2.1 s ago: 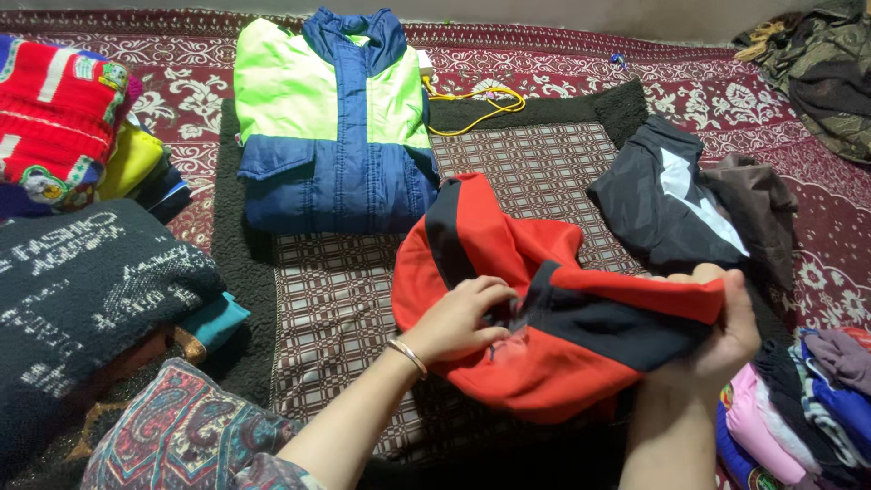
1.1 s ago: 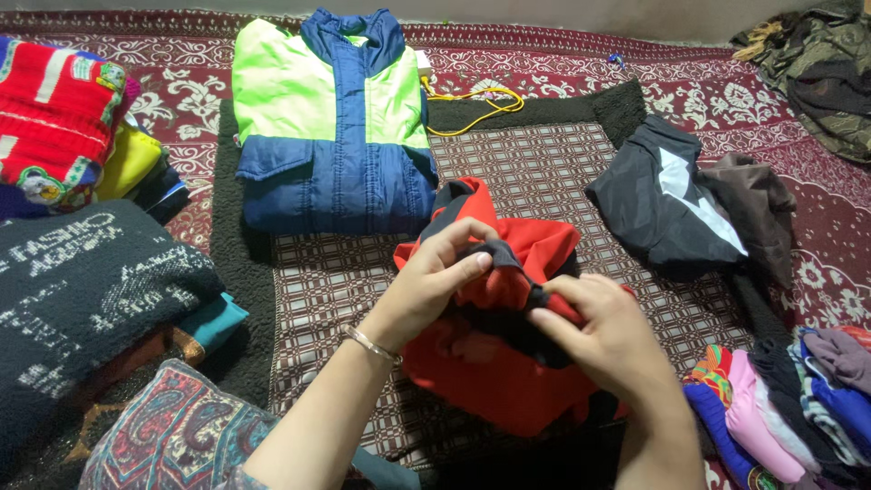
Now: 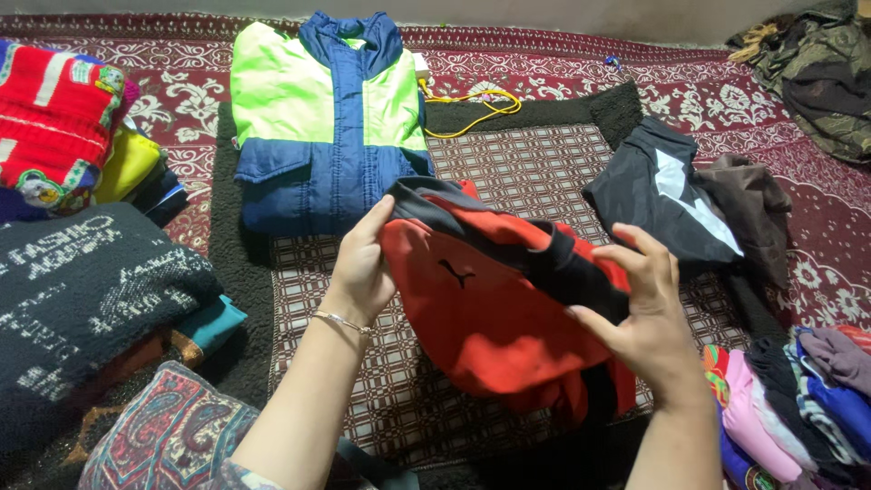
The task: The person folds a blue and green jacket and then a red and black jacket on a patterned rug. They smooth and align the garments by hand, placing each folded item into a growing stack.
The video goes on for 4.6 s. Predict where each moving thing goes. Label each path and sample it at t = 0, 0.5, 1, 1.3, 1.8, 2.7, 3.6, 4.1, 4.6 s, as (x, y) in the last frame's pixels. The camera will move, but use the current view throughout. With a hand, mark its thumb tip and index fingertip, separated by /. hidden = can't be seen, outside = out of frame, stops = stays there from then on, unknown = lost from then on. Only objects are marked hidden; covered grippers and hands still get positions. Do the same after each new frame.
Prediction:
red and black sweatshirt: (506, 299) (488, 301) (561, 304) (548, 304) (539, 299) (522, 301) (547, 241) (523, 234) (529, 250)
left hand: (387, 197)/(417, 214) (391, 204)/(415, 203) (455, 229)/(450, 236) (456, 267)/(435, 230) (404, 211)/(403, 207) (409, 234)/(402, 237) (393, 280)/(410, 274) (416, 342)/(425, 326) (419, 335)/(424, 309)
right hand: (569, 314)/(602, 250) (548, 301)/(555, 285) (744, 271)/(747, 276) (629, 311)/(643, 271) (670, 283)/(653, 280) (635, 303)/(632, 295) (585, 390)/(574, 376) (514, 384)/(506, 362) (516, 333)/(524, 317)

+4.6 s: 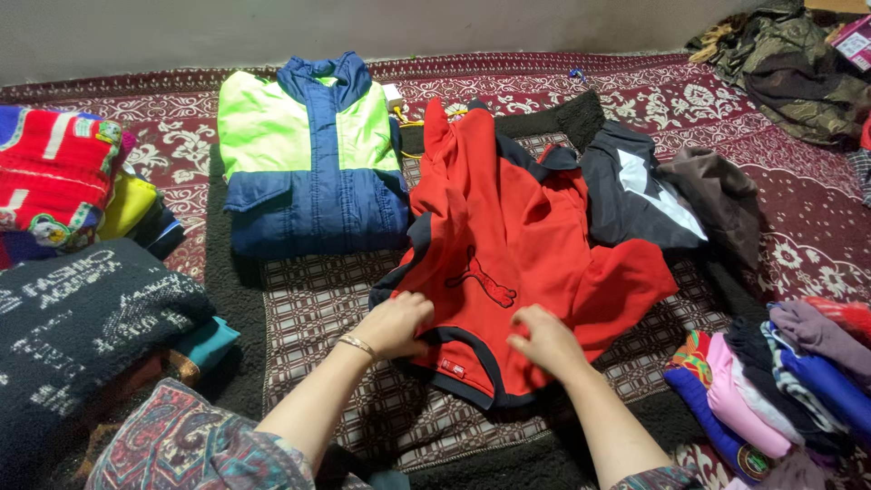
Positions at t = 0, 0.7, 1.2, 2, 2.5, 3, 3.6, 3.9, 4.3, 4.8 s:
red and black sweatshirt: (514, 259) (516, 254) (518, 273) (503, 327) (496, 362) (506, 361) (486, 354) (483, 350) (497, 357) (492, 354)
left hand: (416, 350)/(419, 324) (416, 287)/(420, 255) (435, 281)/(426, 285) (451, 293)/(450, 240) (427, 350)/(405, 331) (438, 277)/(455, 248) (438, 222)/(433, 218) (431, 215)/(434, 205) (441, 249)/(450, 246) (473, 298)/(479, 286)
right hand: (511, 340)/(517, 324) (561, 322)/(583, 297) (567, 342)/(550, 335) (541, 324)/(570, 280) (546, 355)/(552, 361) (561, 311)/(551, 290) (537, 326)/(534, 310) (548, 286)/(540, 276) (520, 321)/(509, 302) (528, 320)/(521, 305)

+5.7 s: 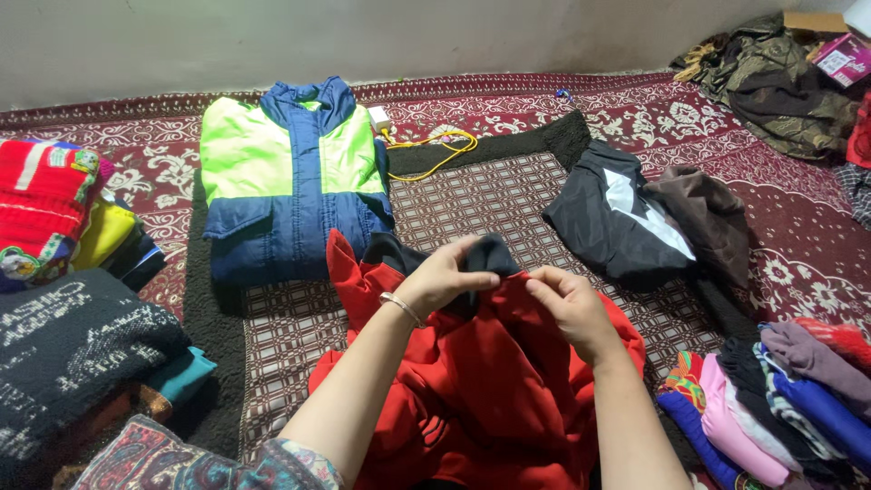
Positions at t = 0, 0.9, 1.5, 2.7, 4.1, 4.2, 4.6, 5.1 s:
red and black sweatshirt: (483, 374) (478, 365) (478, 357) (480, 370) (491, 345) (500, 338) (657, 200) (491, 286)
left hand: (496, 280)/(500, 255) (449, 229)/(457, 220) (400, 219)/(415, 210) (502, 306)/(509, 253) (380, 212)/(388, 207) (403, 203)/(424, 194) outside (335, 150)/(348, 137)
right hand: (527, 284)/(517, 285) (503, 371)/(488, 362) (510, 291)/(496, 282) (588, 277)/(570, 266) (650, 296)/(661, 294) (666, 271)/(655, 275) outside (466, 421)/(456, 401)

